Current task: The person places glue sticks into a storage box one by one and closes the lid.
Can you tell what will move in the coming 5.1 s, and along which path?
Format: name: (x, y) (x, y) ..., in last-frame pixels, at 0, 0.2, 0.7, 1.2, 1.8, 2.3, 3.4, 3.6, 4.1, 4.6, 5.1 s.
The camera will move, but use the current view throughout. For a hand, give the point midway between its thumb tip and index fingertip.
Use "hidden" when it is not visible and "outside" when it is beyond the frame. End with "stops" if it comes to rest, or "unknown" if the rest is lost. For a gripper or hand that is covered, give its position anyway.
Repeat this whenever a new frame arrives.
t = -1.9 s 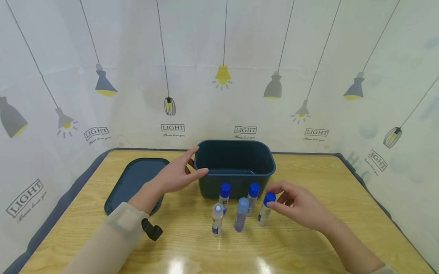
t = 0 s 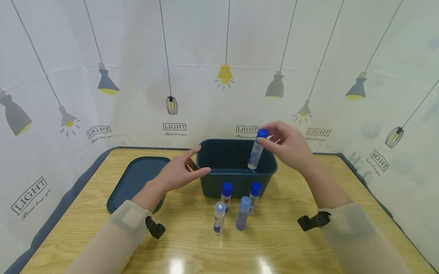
clear glue stick with dark blue cap: (258, 149) (246, 155) (231, 155) (222, 158) (219, 160) stops
right hand: (258, 136) (246, 143) (230, 147) (222, 148) (219, 151) (218, 151) (221, 141) (225, 134) (248, 160) (258, 185) (257, 186)

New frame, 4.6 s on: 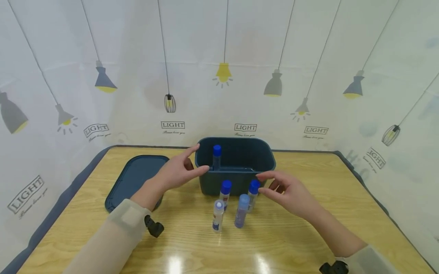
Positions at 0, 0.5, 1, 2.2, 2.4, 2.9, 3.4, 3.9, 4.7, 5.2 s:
clear glue stick with dark blue cap: (252, 195) (252, 195) (253, 195) (271, 171) (272, 159) (257, 146) (241, 149) (235, 154) (235, 158) (235, 158)
right hand: (257, 182) (255, 184) (253, 186) (273, 160) (274, 148) (259, 136) (243, 138) (237, 144) (236, 151) (235, 150)

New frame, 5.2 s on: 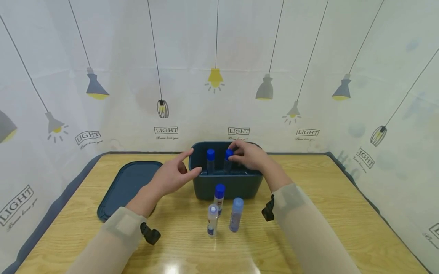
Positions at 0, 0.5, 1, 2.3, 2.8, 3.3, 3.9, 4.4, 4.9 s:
purplish glue stick with light blue cap: (236, 215) (236, 215) (236, 215) (236, 215) (236, 214) (240, 211) (258, 168) (256, 147) (245, 155)
right hand: (229, 154) (228, 151) (232, 141) (238, 196) (237, 202) (241, 198) (260, 156) (257, 136) (246, 143)

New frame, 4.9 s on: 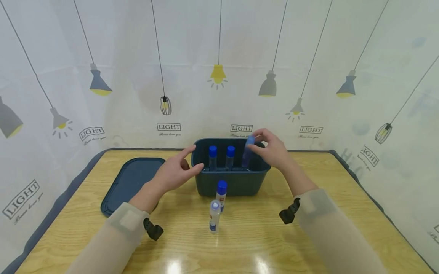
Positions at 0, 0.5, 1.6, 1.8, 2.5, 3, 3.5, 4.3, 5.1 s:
right hand: (249, 141) (247, 146) (246, 150) (246, 149) (248, 141) (249, 139) (232, 177) (214, 205) (217, 205)

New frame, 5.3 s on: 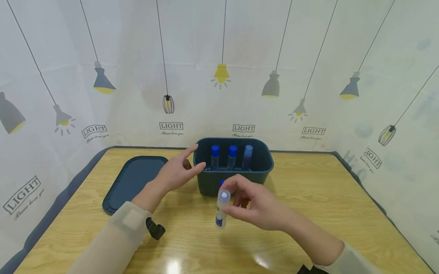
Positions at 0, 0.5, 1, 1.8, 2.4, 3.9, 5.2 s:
clear glue stick with white cap: (222, 209) (237, 173) (242, 149) (220, 157) (218, 161) stops
blue-capped glue stick with red logo label: (222, 186) (222, 186) (222, 186) (222, 186) (222, 186) (222, 186) (224, 199)
right hand: (223, 198) (240, 161) (243, 140) (220, 151) (218, 158) (218, 153) (226, 182)

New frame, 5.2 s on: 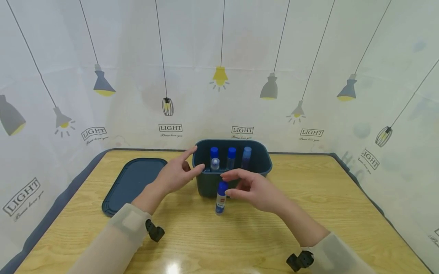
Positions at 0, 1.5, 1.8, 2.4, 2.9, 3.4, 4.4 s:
blue-capped glue stick with red logo label: (222, 198) (230, 185) (240, 169) (245, 154) (237, 158) (234, 162) (234, 164)
right hand: (225, 183) (231, 174) (242, 158) (246, 145) (237, 151) (234, 158) (233, 161)

